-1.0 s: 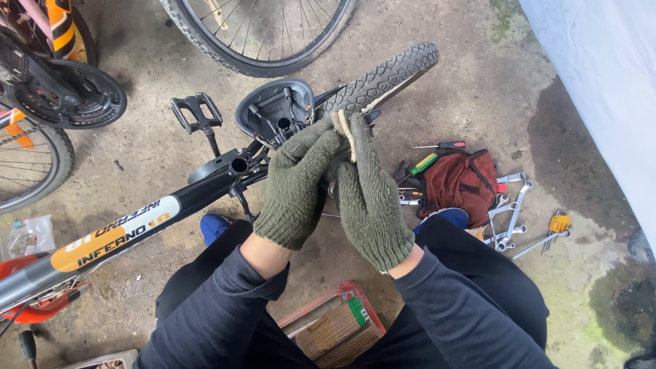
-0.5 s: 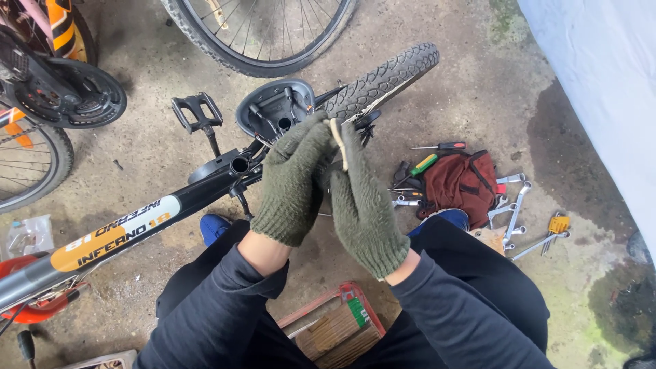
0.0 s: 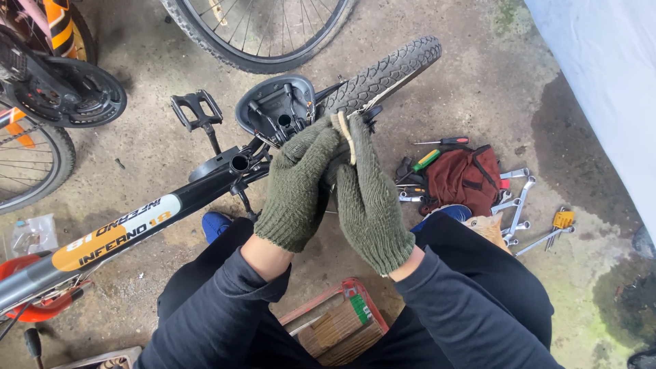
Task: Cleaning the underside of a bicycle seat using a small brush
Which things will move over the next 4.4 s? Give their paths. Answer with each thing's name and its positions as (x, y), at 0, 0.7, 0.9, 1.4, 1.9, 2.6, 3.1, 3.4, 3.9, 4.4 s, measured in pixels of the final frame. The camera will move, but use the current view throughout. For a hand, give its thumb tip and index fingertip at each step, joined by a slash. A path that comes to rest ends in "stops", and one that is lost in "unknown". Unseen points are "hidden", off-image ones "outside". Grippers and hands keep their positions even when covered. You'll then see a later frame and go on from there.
left hand: (337, 135)/(339, 122) (345, 144)/(360, 125) (329, 134)/(336, 116) (336, 138)/(341, 117) (338, 129)/(337, 116) (333, 126)/(331, 114) (330, 136)/(344, 117) (342, 131)/(341, 120) (331, 127)/(332, 118) (348, 134)/(346, 121)
right hand: (344, 177)/(352, 125) (349, 167)/(363, 121) (337, 180)/(352, 130) (346, 167)/(358, 118) (336, 180)/(349, 141) (337, 176)/(346, 132) (341, 170)/(350, 121) (343, 163)/(354, 115) (340, 177)/(348, 127) (347, 172)/(358, 123)

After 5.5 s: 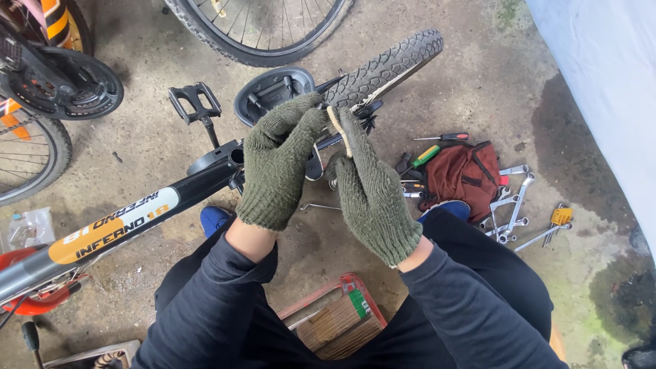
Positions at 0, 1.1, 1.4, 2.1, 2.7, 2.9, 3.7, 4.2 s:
small cream-colored brush: (342, 132) (302, 206) (320, 218) (310, 206) stops
black bicycle seat: (275, 94) (275, 94) (275, 94) (275, 94) (275, 94) (275, 94) (283, 119) (282, 115)
small metal clamp part: (322, 106) (275, 87) (289, 91) (306, 103) (322, 125) (327, 113) hidden hidden
left hand: (321, 117)/(319, 103) (277, 98)/(276, 75) (282, 101)/(285, 77) (298, 112)/(299, 90) (313, 130)/(312, 92) (266, 108)/(258, 74) (262, 110)/(231, 88) (255, 101)/(240, 75)
right hand: (339, 169)/(346, 122) (323, 217)/(322, 216) (346, 225)/(341, 221) (342, 163)/(344, 149) (329, 141)/(318, 112) (330, 126)/(324, 102) (325, 129)/(325, 130) (321, 140)/(313, 144)

